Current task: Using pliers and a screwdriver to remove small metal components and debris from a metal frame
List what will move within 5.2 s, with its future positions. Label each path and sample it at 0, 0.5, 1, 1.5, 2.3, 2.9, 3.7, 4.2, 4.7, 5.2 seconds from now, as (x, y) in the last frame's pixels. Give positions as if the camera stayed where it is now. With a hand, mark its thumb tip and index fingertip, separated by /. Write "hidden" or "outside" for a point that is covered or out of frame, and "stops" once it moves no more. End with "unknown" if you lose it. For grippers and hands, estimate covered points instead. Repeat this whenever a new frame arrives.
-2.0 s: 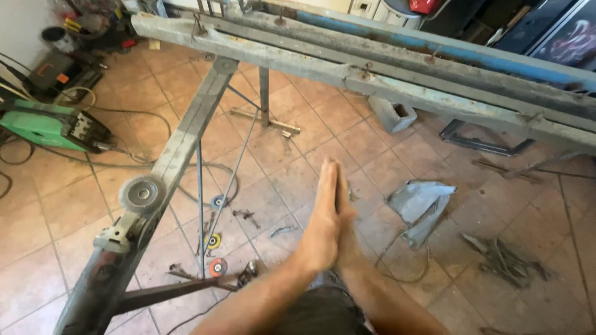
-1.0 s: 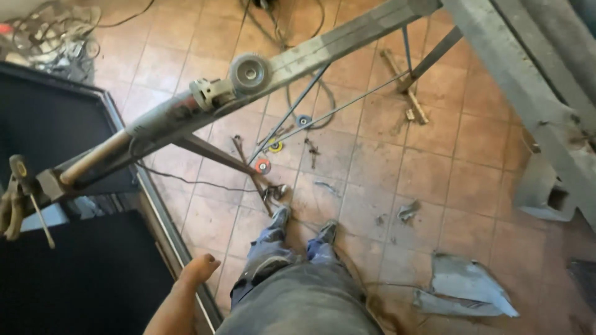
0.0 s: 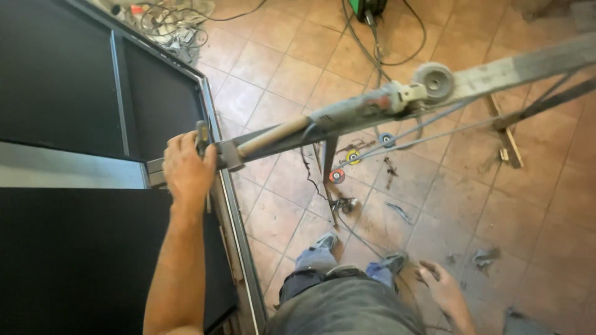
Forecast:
yellow-handled pliers: (269, 186) (325, 199) (378, 211) outside outside outside outside outside outside outside
black and yellow screwdriver: (203, 154) (200, 160) (363, 196) outside outside outside stops
left hand: (210, 146)/(195, 135) (207, 164)/(191, 153) (382, 210)/(379, 170) outside outside outside outside outside outside outside
right hand: (423, 269)/(420, 264) (390, 256)/(388, 241) (434, 271)/(421, 246) outside/(595, 314) outside outside outside outside outside outside

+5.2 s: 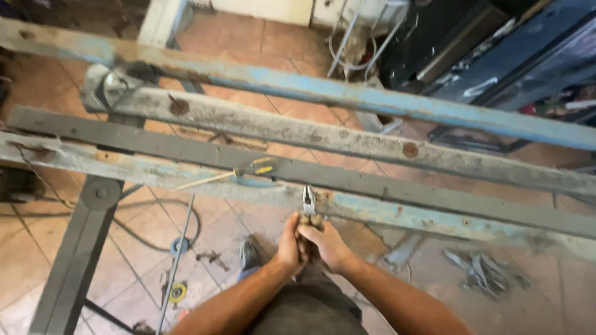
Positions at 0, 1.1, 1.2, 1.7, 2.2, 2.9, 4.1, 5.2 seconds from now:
yellow-handled pliers: (309, 214) (305, 207) (306, 210) (312, 212) (311, 210) (315, 209) (324, 224) (363, 210)
left hand: (296, 211)/(298, 238) (292, 211)/(310, 233) (293, 212)/(309, 238) (294, 218)/(319, 237) (293, 208)/(308, 240) (290, 215)/(311, 218) (279, 189)/(285, 185) (306, 196)/(310, 191)
right hand: (294, 226)/(297, 236) (302, 221)/(308, 234) (305, 223)/(308, 233) (300, 220)/(308, 238) (305, 214)/(311, 234) (316, 242)/(313, 239) (317, 244)/(322, 231) (351, 229)/(352, 226)

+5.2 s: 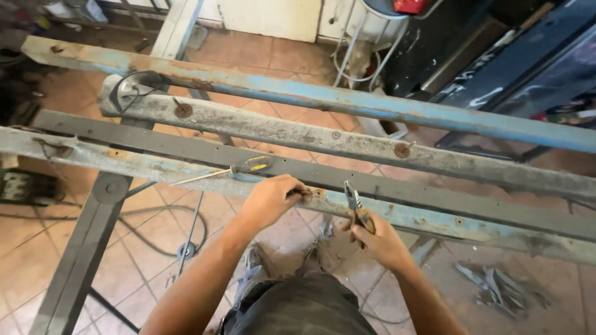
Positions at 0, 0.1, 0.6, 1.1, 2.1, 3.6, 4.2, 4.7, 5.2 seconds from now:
yellow-handled pliers: (357, 210) (359, 207) (359, 208) (354, 211) (339, 183) (339, 171) (279, 234) (135, 233) (63, 176)
twisted rusty wire: (45, 154) (45, 154) (45, 154) (45, 154) (45, 154) (45, 154) (45, 154) (33, 150) (21, 149)
left hand: (302, 196)/(306, 191) (301, 195)/(305, 190) (298, 197)/(304, 192) (298, 197)/(307, 194) (304, 197)/(302, 181) (280, 195)/(277, 178) (232, 237)/(233, 222) (39, 155)/(36, 149) (12, 149)/(25, 148)
right hand: (344, 229)/(347, 226) (353, 224)/(350, 219) (358, 223)/(347, 214) (361, 228)/(351, 219) (351, 186)/(339, 177) (335, 189)/(341, 182) (287, 246)/(277, 240) (130, 263)/(131, 244) (57, 204)/(54, 186)

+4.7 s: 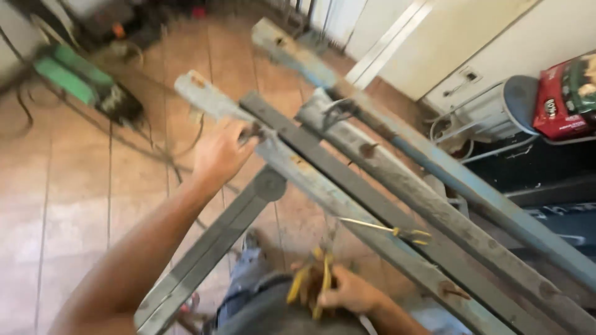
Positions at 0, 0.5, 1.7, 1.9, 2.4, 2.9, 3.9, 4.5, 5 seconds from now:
yellow-handled pliers: (319, 268) (285, 186) (257, 150) (257, 148) (254, 146) (260, 149) (260, 143) (259, 144) (260, 162)
twisted rusty wire: (247, 138) (237, 131) (234, 116) (233, 120) (231, 120) (240, 153) (235, 151) (237, 149) hidden
left hand: (255, 147)/(250, 139) (236, 131)/(240, 132) (233, 115)/(242, 112) (229, 119)/(238, 115) (228, 119)/(235, 114) (233, 146)/(249, 147) (261, 132)/(277, 156) (258, 118)/(271, 143) (260, 142)/(278, 158)
right hand: (322, 305)/(298, 269) (277, 212)/(264, 186) (255, 174)/(250, 151) (254, 174)/(248, 154) (250, 173)/(240, 159) (261, 153)/(244, 170) (269, 145)/(247, 174) (272, 153)/(261, 188) (257, 184)/(252, 200)

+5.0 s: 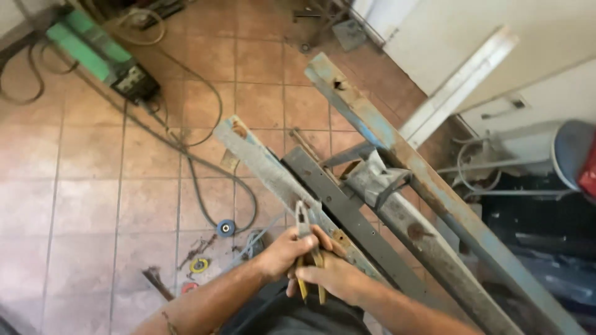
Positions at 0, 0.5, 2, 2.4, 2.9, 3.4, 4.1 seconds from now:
yellow-handled pliers: (306, 247) (344, 226) (374, 224) (347, 194) (338, 195) (334, 210) (357, 262)
left hand: (314, 236)/(328, 246) (291, 207)/(292, 192) (304, 204)/(308, 192) (302, 203)/(303, 195) (301, 201)/(297, 194) (305, 208)/(300, 197) (289, 195)/(290, 193)
right hand: (299, 269)/(291, 285) (350, 248)/(345, 224) (373, 240)/(376, 243) (366, 212)/(360, 186) (351, 206)/(347, 191) (335, 227)/(351, 235) (356, 287)/(346, 280)

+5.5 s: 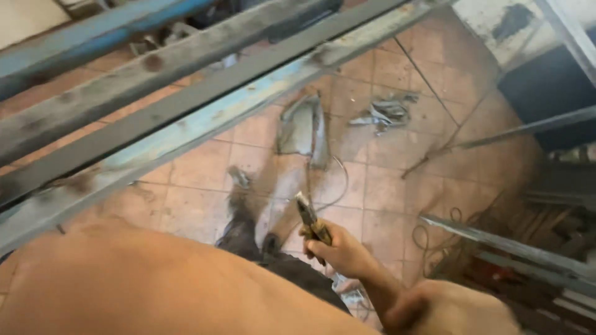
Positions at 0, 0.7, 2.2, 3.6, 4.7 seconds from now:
yellow-handled pliers: (312, 223) (393, 119) (359, 70) (336, 62) (334, 60)
left hand: outside (338, 68)/(326, 65) (321, 50)/(320, 48) (343, 61)/(334, 61) (342, 36)/(356, 53)
right hand: (311, 244)/(302, 236) (390, 134)/(378, 121) (377, 80)/(355, 82) (336, 76)/(338, 90) (343, 54)/(353, 91)

